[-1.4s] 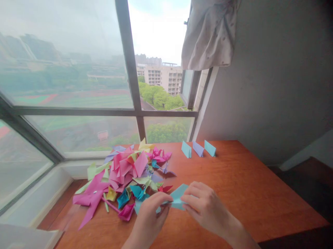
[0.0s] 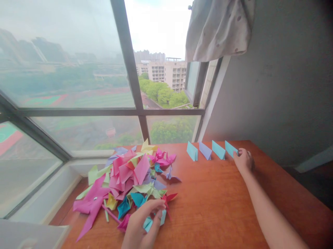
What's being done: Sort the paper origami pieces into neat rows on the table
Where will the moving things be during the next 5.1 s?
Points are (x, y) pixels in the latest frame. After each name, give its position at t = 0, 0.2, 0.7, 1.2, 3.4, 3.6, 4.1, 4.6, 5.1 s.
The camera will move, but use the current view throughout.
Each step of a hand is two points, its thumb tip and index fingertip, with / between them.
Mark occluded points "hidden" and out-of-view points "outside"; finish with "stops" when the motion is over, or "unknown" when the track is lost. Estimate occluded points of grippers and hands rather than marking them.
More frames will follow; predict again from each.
pink paper plane: (142, 169) (142, 169) (141, 170) (154, 167) (246, 151) stops
pink paper plane: (118, 165) (118, 165) (118, 165) (118, 165) (118, 165) (118, 165) (118, 165) (122, 159) (170, 179)
left hand: (161, 213)/(164, 205) (148, 206)/(152, 199) (137, 206)/(139, 195) (139, 204)/(139, 193) (158, 202)/(161, 197) (141, 186)/(143, 181) (122, 165)/(120, 159) (119, 157)/(123, 155) (163, 179)/(167, 176)
right hand: (232, 149)/(236, 146) (213, 153)/(213, 151) (132, 179)/(142, 170) (164, 168)/(162, 170) (252, 155)/(253, 152) (244, 164)/(246, 160) (221, 187)/(219, 182) (220, 196)/(216, 191) (201, 202)/(199, 185)

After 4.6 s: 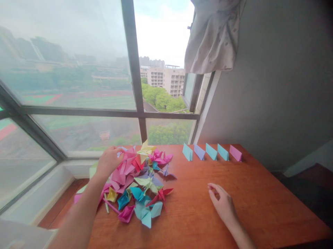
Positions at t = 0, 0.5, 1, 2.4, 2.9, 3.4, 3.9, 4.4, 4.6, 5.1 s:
pink paper plane: (124, 156) (168, 169) (194, 202) (248, 154) (245, 152) stops
pink paper plane: (129, 169) (129, 169) (129, 169) (129, 169) (129, 169) (129, 169) (125, 168) (150, 171) (176, 179) (198, 174)
left hand: (121, 154)/(124, 153) (162, 169)/(166, 168) (183, 197)/(187, 187) unknown
right hand: (211, 191)/(208, 187) (194, 191)/(193, 177) (199, 198)/(197, 188) (250, 160)/(249, 161) (248, 158)/(247, 159) (240, 160)/(242, 156) (211, 179)/(211, 174) (185, 191)/(181, 186) (179, 194)/(179, 188) (204, 177)/(203, 180)

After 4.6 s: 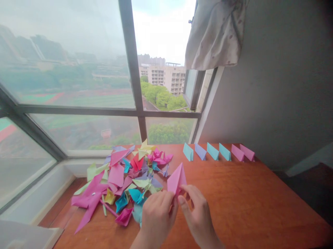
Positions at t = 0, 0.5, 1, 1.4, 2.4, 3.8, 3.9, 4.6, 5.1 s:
pink paper plane: (176, 181) (199, 175) (194, 148) (195, 152) stops
red paper plane: (137, 163) (137, 163) (137, 163) (137, 163) (151, 171) (207, 150) stops
pink paper plane: (119, 156) (119, 156) (119, 156) (119, 156) (119, 156) (119, 156) (119, 156) (120, 155) (162, 169)
left hand: (174, 197)/(174, 205) (192, 211)/(195, 215) (167, 215)/(175, 215) (137, 176)/(139, 172) (150, 181)/(151, 174) unknown
right hand: (180, 198)/(179, 191) (205, 178)/(204, 182) (197, 150)/(198, 152) (201, 154)/(200, 153) (179, 192)/(177, 180) (210, 156)/(212, 156) (212, 158)/(213, 157) (202, 178)/(200, 175) (180, 194)/(176, 189)

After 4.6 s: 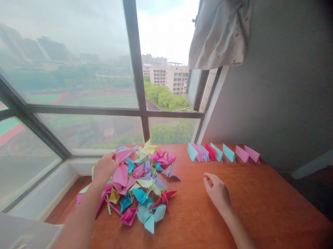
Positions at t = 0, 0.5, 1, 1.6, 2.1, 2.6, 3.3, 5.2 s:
pink paper plane: (124, 155) (167, 169) (190, 184) (232, 151) (223, 151) stops
pink paper plane: (121, 175) (121, 175) (121, 175) (121, 175) (121, 175) (121, 175) (119, 174) (236, 152)
left hand: (118, 157)/(117, 156) (160, 178)/(163, 175) (196, 210)/(201, 205) (185, 234)/(196, 232) unknown
right hand: (207, 179)/(204, 176) (185, 196)/(180, 190) (199, 198)/(192, 196) (240, 156)/(237, 154) (224, 151)/(227, 151) (226, 160)/(225, 157) (209, 192)/(205, 187) (243, 161)/(243, 158)

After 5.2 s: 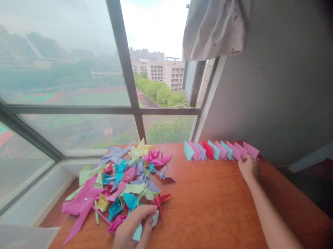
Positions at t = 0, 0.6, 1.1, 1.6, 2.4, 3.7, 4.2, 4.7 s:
pale green paper plane: (135, 154) (135, 154) (135, 154) (136, 151) (202, 209) (247, 150) (250, 153) (250, 153)
light blue paper crane: (138, 231) (138, 231) (138, 231) (138, 231) (138, 231) (138, 231) (138, 231) (133, 226)
right hand: (241, 159)/(241, 156) (213, 187)/(211, 180) (197, 197)/(194, 193) (198, 197)/(193, 193) (204, 210)/(198, 203) (252, 150)/(250, 146) (210, 183)/(207, 180) (182, 218)/(177, 217)

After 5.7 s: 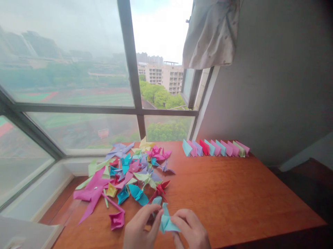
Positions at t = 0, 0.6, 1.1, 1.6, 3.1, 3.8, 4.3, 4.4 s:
light blue paper crane: (166, 220) (181, 207) (186, 191) (190, 161) stops
pale green paper crane: (145, 178) (145, 178) (145, 178) (145, 178) (154, 179) (203, 170) (209, 161) (209, 161)
left hand: (162, 214)/(162, 212) (174, 209)/(177, 212) (189, 204)/(195, 202) (167, 210)/(173, 205) (149, 187)/(149, 175) (161, 189)/(166, 185) (149, 175)/(150, 171) (148, 174)/(148, 168)
right hand: (176, 229)/(169, 222) (196, 211)/(184, 204) (187, 201)/(187, 204) (197, 162)/(197, 166) (180, 180)/(178, 181) (205, 174)/(206, 177) (210, 164)/(211, 166) (209, 163)/(210, 166)

